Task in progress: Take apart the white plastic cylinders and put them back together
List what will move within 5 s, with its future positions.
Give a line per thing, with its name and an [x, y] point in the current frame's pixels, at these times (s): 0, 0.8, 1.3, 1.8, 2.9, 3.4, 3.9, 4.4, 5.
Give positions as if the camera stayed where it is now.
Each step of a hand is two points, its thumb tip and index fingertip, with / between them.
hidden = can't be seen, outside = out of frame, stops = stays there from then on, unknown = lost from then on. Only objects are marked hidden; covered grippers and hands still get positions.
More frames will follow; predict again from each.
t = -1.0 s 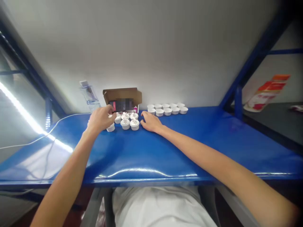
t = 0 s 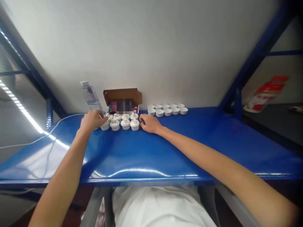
white plastic socket base: [135, 125] [135, 125] [135, 125] [135, 125] [135, 124] [139, 127] [147, 130] [139, 128] [140, 126]
white plastic cap: [151, 112] [151, 112] [151, 112] [151, 112] [150, 112] [148, 125] [148, 124] [143, 125] [146, 125]
right hand: [143, 123]/[141, 123] [143, 123]/[141, 124] [147, 130]/[143, 127] [149, 131]/[147, 124] [150, 124]/[148, 110] [149, 124]/[147, 124] [146, 115]/[148, 119] [143, 124]/[143, 123] [148, 131]/[147, 124]

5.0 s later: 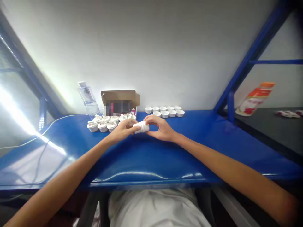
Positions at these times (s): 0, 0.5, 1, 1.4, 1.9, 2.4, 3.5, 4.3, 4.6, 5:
white plastic socket base: [138, 128] [138, 128] [138, 128] [141, 129] [140, 128] [144, 120] [139, 112] stops
white plastic socket base: [132, 118] [132, 118] [132, 118] [132, 118] [132, 118] [132, 118] [136, 123] [143, 131] [142, 132] [135, 124]
white plastic cap: [145, 127] [146, 127] [146, 128] [148, 129] [148, 127] [144, 115] [139, 107] stops
white plastic cap: [148, 110] [148, 110] [148, 110] [148, 110] [148, 110] [148, 110] [148, 127] [143, 125] stops
left hand: [141, 129]/[139, 126] [141, 128]/[140, 125] [141, 128]/[140, 125] [144, 132]/[141, 126] [145, 132]/[140, 126] [140, 130]/[139, 131] [139, 130]/[141, 123] [140, 134]/[138, 129] [144, 137]/[142, 128] [139, 126]/[140, 120]
right hand: [147, 133]/[145, 126] [145, 130]/[145, 124] [144, 129]/[144, 124] [145, 123]/[146, 121] [146, 125]/[146, 125] [144, 118]/[145, 113] [153, 130]/[148, 122] [145, 131]/[141, 122] [146, 131]/[143, 120] [145, 132]/[144, 121]

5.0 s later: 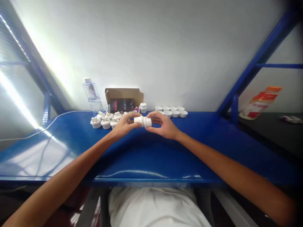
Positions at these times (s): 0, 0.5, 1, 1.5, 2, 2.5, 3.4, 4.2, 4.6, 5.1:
white plastic socket base: [139, 122] [140, 122] [139, 123] [139, 124] [142, 125] [143, 117] [144, 114] stops
white plastic socket base: [123, 123] [123, 123] [123, 123] [123, 123] [123, 123] [123, 123] [136, 126] [139, 123] [141, 127] [142, 126]
white plastic cap: [148, 122] [148, 122] [148, 123] [147, 124] [150, 125] [144, 112] [144, 109] stops
white plastic cap: [160, 113] [160, 113] [160, 113] [160, 113] [160, 113] [159, 117] [156, 124] [151, 118] [148, 125] [150, 128]
left hand: [142, 124]/[143, 118] [143, 125]/[143, 120] [143, 124]/[143, 122] [144, 126]/[143, 122] [146, 129]/[146, 120] [144, 134]/[144, 131] [140, 131]/[139, 122] [143, 127]/[139, 122] [142, 123]/[141, 129] [145, 130]/[145, 125]
right hand: [147, 130]/[147, 119] [146, 127]/[147, 121] [145, 127]/[145, 120] [145, 124]/[145, 123] [149, 117]/[147, 126] [144, 114]/[146, 111] [156, 122]/[153, 121] [149, 124]/[150, 116] [146, 132]/[145, 122] [146, 123]/[145, 126]

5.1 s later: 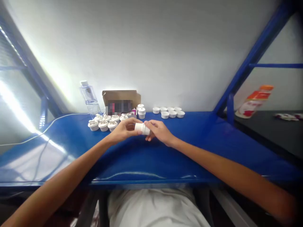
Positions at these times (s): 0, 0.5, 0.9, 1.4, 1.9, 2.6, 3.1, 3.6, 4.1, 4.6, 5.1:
white plastic socket base: [139, 128] [140, 128] [152, 121] [148, 111] stops
white plastic socket base: [124, 118] [124, 118] [124, 118] [123, 120] [133, 121] [144, 131] [141, 129] [140, 129] [139, 129] [140, 128] [143, 130]
white plastic cap: [147, 129] [147, 129] [153, 115] [148, 106] stops
white plastic cap: [156, 110] [156, 110] [156, 110] [154, 111] [149, 130] [148, 120] [148, 129] [147, 129] [147, 129] [149, 129] [152, 132]
left hand: [142, 131]/[142, 127] [144, 130]/[144, 125] [141, 134]/[142, 128] [128, 122]/[127, 117] [134, 129]/[135, 126] [144, 134]/[144, 118] [144, 131]/[141, 121] [143, 127]/[141, 126] [144, 127]/[141, 125] [145, 128]/[142, 126] [147, 133]/[142, 127]
right hand: [144, 125]/[143, 128] [145, 121]/[145, 127] [150, 116]/[153, 113] [156, 113]/[153, 108] [153, 127]/[150, 126] [149, 127]/[149, 119] [147, 135]/[146, 124] [145, 132]/[145, 126] [145, 129]/[146, 127] [146, 132]/[147, 128] [149, 125]/[147, 128]

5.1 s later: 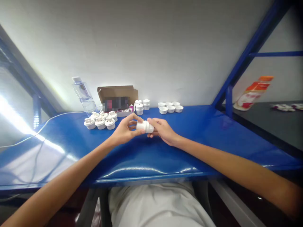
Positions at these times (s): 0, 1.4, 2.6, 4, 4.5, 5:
white plastic socket base: [141, 127] [141, 126] [146, 110] stops
white plastic socket base: [110, 124] [110, 124] [130, 128] [139, 126] stops
white plastic cap: [150, 128] [149, 125] [147, 105] stops
white plastic cap: [163, 110] [163, 110] [151, 127] [148, 125] [147, 128] [148, 125]
left hand: [145, 130]/[140, 123] [145, 131]/[144, 124] [133, 127]/[133, 123] [143, 131]/[141, 122] [142, 124]/[141, 126] [144, 125]/[140, 126]
right hand: [147, 121]/[146, 124] [146, 122]/[147, 122] [152, 123]/[150, 122] [146, 129]/[146, 121] [146, 134]/[146, 129] [146, 129]/[145, 125]

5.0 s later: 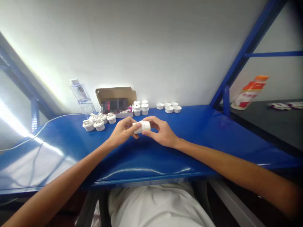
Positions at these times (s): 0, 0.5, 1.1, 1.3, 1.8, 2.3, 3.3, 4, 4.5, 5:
white plastic socket base: [137, 127] [137, 129] [139, 125] [138, 126] [137, 126] [142, 130] [139, 127] [135, 133] [134, 133] [137, 132]
white plastic cap: [146, 127] [146, 129] [148, 124] [148, 125] [147, 126] [151, 131] [149, 127] [144, 133] [143, 133] [147, 132]
left hand: [142, 127]/[138, 128] [142, 126]/[139, 128] [144, 132]/[140, 121] [140, 123]/[139, 128] [141, 126]/[141, 126] [146, 137]/[143, 128] [141, 125]/[139, 126] [140, 124]/[141, 133] [139, 122]/[139, 132] [142, 123]/[140, 131]
right hand: [145, 131]/[143, 126] [144, 134]/[143, 125] [144, 128]/[144, 122] [145, 133]/[146, 123] [144, 132]/[144, 124] [147, 121]/[146, 131] [146, 136]/[145, 124] [150, 139]/[144, 142] [149, 137]/[142, 136] [145, 138]/[146, 129]

